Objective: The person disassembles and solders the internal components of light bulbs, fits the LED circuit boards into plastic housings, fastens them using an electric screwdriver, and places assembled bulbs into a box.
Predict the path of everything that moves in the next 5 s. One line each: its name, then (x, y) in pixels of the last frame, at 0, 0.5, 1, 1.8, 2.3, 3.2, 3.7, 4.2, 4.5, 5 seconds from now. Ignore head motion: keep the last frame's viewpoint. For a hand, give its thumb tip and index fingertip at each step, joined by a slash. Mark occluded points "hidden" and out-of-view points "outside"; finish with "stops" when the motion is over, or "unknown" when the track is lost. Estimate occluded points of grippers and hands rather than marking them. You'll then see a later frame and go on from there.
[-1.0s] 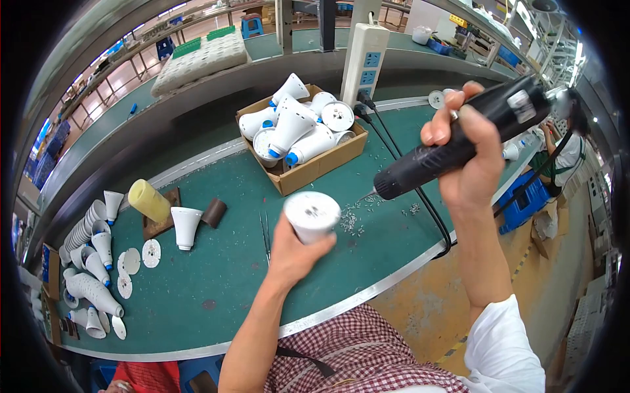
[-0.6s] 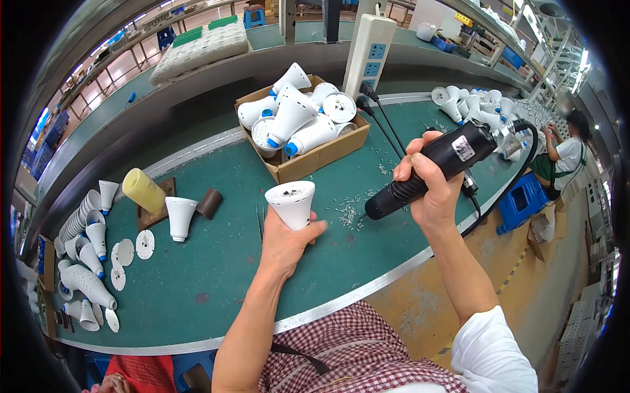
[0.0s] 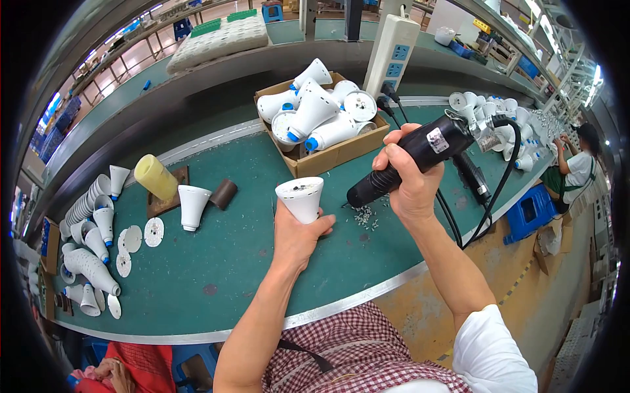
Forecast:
white LED bulb housing with blue base: (300, 198) (306, 196) (316, 202) (321, 204) (331, 210) (348, 232) (355, 244) (349, 237) (330, 217) (312, 203)
black electric screwdriver with sticker: (413, 160) (434, 161) (442, 163) (448, 166) (465, 164) (478, 154) (472, 121) (502, 123) (467, 212) (436, 239)
left hand: (334, 219)/(309, 195) (336, 216)/(309, 191) (341, 221)/(310, 181) (343, 222)/(316, 184) (345, 228)/(324, 188) (365, 252)/(349, 206) (369, 270)/(363, 219) (369, 265)/(359, 214) (360, 238)/(328, 183) (339, 218)/(299, 174)
right hand: (392, 150)/(404, 125) (434, 141)/(440, 117) (440, 144)/(445, 119) (444, 150)/(448, 121) (462, 149)/(470, 124) (471, 141)/(480, 101) (426, 128)/(423, 74) (510, 96)/(496, 60) (478, 190)/(474, 176) (446, 219)/(440, 209)

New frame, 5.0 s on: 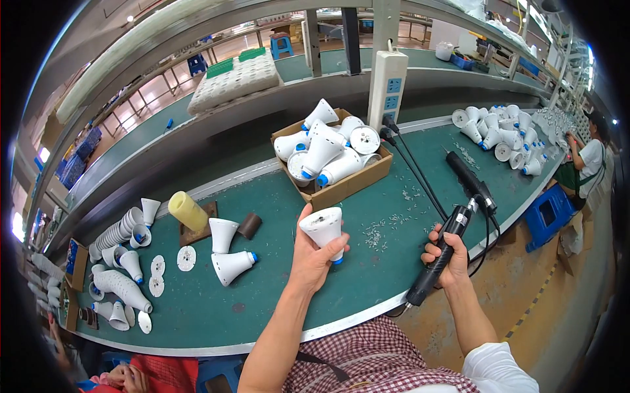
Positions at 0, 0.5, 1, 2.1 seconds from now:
white LED bulb housing with blue base: (324, 230) (335, 232) (333, 229) (340, 104)
left hand: (346, 241)/(312, 206) (338, 241)/(321, 203) (339, 241)/(321, 203) (330, 109)/(348, 92)

